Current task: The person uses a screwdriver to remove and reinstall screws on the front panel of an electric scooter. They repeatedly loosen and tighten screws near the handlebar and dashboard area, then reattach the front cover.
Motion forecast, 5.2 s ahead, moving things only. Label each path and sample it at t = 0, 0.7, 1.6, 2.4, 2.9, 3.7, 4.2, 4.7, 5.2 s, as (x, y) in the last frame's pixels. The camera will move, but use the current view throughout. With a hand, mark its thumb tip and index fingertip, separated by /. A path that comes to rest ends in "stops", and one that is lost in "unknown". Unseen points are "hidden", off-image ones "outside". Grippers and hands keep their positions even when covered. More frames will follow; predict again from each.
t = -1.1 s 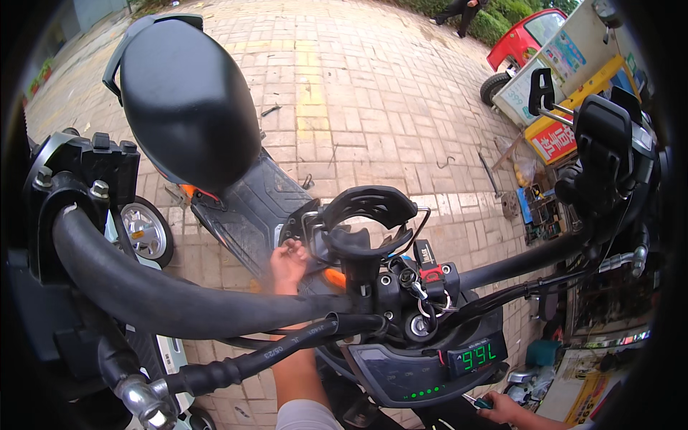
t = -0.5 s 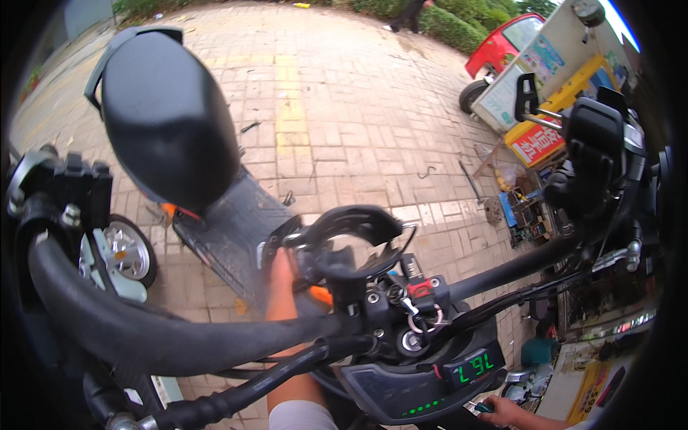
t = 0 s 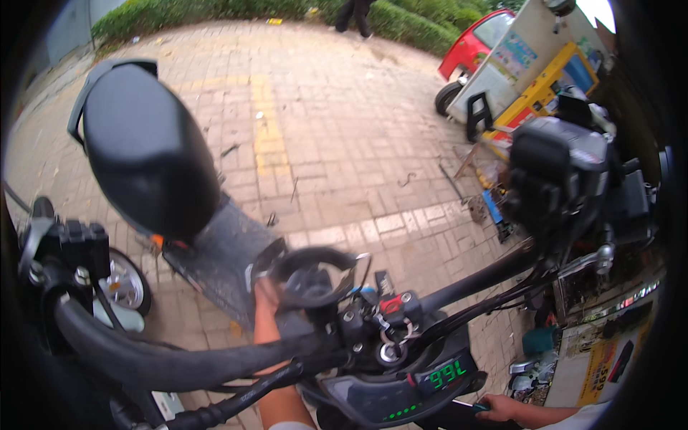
green-handled screwdriver: (478, 406) (477, 407) (477, 408) outside (439, 357) (420, 361) (453, 429) outside (466, 429)
dark tinted scooter front cover: (268, 264) (268, 263) (276, 272) outside (374, 388) (401, 353) (380, 372) stops
left hand: (267, 277)/(271, 273) (286, 275)/(285, 274) (284, 296)/(280, 294) unknown
right hand: (475, 418)/(482, 406) (476, 417)/(477, 407) (474, 421)/(480, 407) outside (429, 377)/(416, 351) (412, 374)/(414, 346) outside/(443, 423) outside/(456, 426) outside/(461, 419)

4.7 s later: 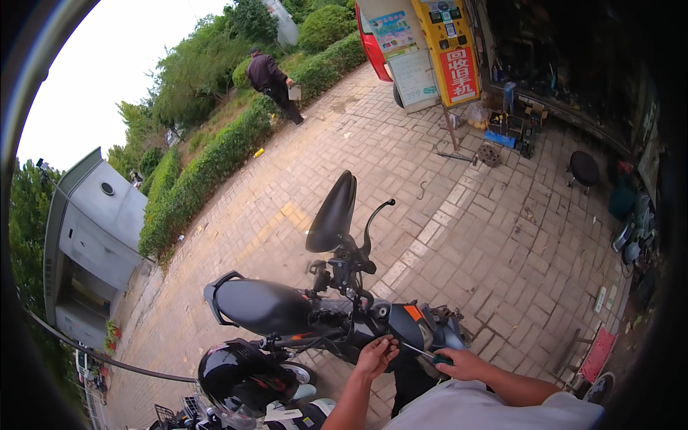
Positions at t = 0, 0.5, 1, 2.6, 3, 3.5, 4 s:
green-handled screwdriver: (439, 359) (440, 357) (436, 352) (432, 366) (415, 366) (406, 366) (409, 369)
left hand: (387, 342)/(392, 338) (401, 342)/(405, 339) (400, 344)/(406, 341) (392, 343)/(394, 354) (385, 349)/(388, 347) (352, 341)/(331, 331) (351, 343)/(344, 337)
right hand: (437, 368)/(436, 355) (440, 366)/(437, 351) (443, 359)/(434, 348) (413, 357)/(398, 345) (401, 349)/(387, 337) stops

